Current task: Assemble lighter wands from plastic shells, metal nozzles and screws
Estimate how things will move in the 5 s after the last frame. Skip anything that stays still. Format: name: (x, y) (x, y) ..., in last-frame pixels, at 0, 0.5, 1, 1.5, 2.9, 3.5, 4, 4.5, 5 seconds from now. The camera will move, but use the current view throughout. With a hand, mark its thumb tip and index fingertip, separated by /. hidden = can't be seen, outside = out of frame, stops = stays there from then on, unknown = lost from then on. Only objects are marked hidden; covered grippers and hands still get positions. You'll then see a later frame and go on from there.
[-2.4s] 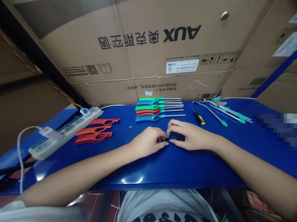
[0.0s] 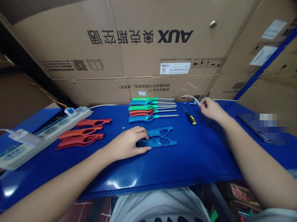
blue plastic shell half (base): (157, 142) (150, 139) stops
metal nozzle with teal tip and wires: hidden (174, 119) (169, 130) (172, 135) (170, 137) (170, 137) (170, 138) (169, 138) (172, 138)
left hand: (150, 149)/(150, 142) (148, 136)/(146, 124) (147, 132)/(146, 119) (148, 136)/(150, 135) stops

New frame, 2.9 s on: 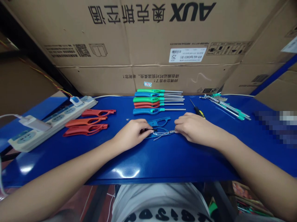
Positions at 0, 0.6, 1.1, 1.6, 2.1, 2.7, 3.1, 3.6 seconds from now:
left hand: (153, 131)/(155, 132) (153, 131)/(154, 132) (153, 132)/(154, 132) (153, 132)/(155, 131) (151, 131)/(155, 130) (151, 133)/(154, 134) (152, 135)/(152, 134) (151, 138)/(156, 128)
right hand: (179, 130)/(181, 135) (179, 130)/(181, 135) (178, 131)/(181, 136) (168, 133)/(175, 133) (168, 125)/(170, 127) (167, 136)/(167, 136) stops

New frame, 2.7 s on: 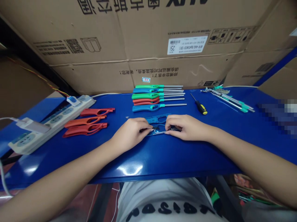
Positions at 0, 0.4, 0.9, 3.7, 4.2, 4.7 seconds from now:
blue plastic shell half (base): (153, 131) (154, 130) (153, 130) (159, 131) (160, 131) (155, 132)
metal nozzle with teal tip and wires: (174, 129) (174, 130) (174, 129) (189, 128) stops
small teal plastic trigger: hidden hidden hidden hidden (225, 94) (180, 113)
left hand: (152, 130)/(155, 131) (153, 132)/(153, 131) (152, 135)/(156, 125) (155, 136)/(163, 128) (155, 136)/(163, 129) (156, 137)/(163, 125)
right hand: (168, 132)/(168, 132) (168, 133)/(168, 133) (170, 134)/(170, 134) (219, 94)/(223, 92) (223, 98)/(223, 97) (181, 111)/(179, 109)

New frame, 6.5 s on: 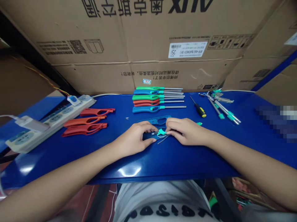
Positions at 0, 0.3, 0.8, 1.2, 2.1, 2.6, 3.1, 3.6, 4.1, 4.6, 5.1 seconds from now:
blue plastic shell half (base): (150, 135) (150, 135) (151, 135) (151, 135) (156, 135) (156, 135) (156, 133) (157, 133) (158, 133) (157, 134) (154, 133)
clear lighter gas tank: (226, 100) (226, 100) (226, 100) (226, 100) (226, 100) (226, 100) (226, 100) (226, 100) (226, 100) (225, 100) (209, 108)
left hand: (155, 139)/(158, 133) (155, 139)/(158, 133) (155, 139)/(158, 133) (155, 138)/(159, 133) (155, 139)/(162, 129) (156, 138)/(157, 135) (156, 139)/(158, 133) (155, 138)/(158, 133) (155, 137)/(162, 129) (154, 137)/(162, 130) (158, 135)/(163, 125)
right hand: (168, 132)/(169, 135) (168, 134)/(168, 136) (168, 133)/(169, 137) (169, 134)/(170, 138) (170, 135)/(168, 137) (166, 134)/(166, 134) (178, 118)/(176, 117) (220, 102)/(219, 101) (231, 96)/(228, 94) (223, 100)/(226, 96) unknown

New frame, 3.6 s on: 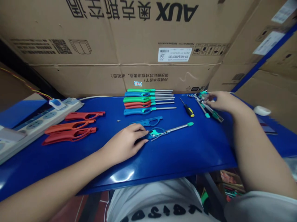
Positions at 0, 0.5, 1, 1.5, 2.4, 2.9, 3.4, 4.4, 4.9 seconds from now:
clear lighter gas tank: (210, 99) (210, 99) (210, 101) (197, 108) (150, 134) (140, 123) (145, 124) stops
left hand: (147, 140)/(151, 135) (147, 139)/(154, 130) (147, 139)/(154, 132) (150, 137)/(154, 127) (153, 137)/(156, 133) (145, 128)/(139, 133) (152, 135)/(146, 132) (155, 138)/(148, 132) (154, 138)/(149, 132)
right hand: (206, 102)/(205, 102) (215, 97)/(212, 95) (208, 100)/(211, 97) unknown

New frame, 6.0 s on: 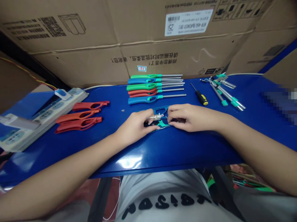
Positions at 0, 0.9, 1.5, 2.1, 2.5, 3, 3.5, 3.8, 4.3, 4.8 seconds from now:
clear lighter gas tank: (155, 117) (154, 118) (150, 114) (153, 120) (152, 122) (152, 122) (152, 123) (151, 121) (154, 122) (154, 122)
left hand: (159, 127)/(149, 124) (161, 128)/(148, 125) (158, 120)/(148, 124) (157, 122)/(158, 125) (157, 122)/(160, 123) (159, 124)/(160, 120) (160, 126)/(161, 121) (159, 121)/(159, 119) (160, 125)/(160, 122) (160, 125)/(161, 122)
right hand: (172, 124)/(169, 127) (174, 123)/(172, 127) (171, 121)/(175, 123) (164, 121)/(165, 120) (166, 122)/(166, 122) (163, 120)/(165, 121) (163, 121)/(165, 122) (166, 123)/(165, 121) (166, 122)/(162, 122) (166, 121)/(163, 122)

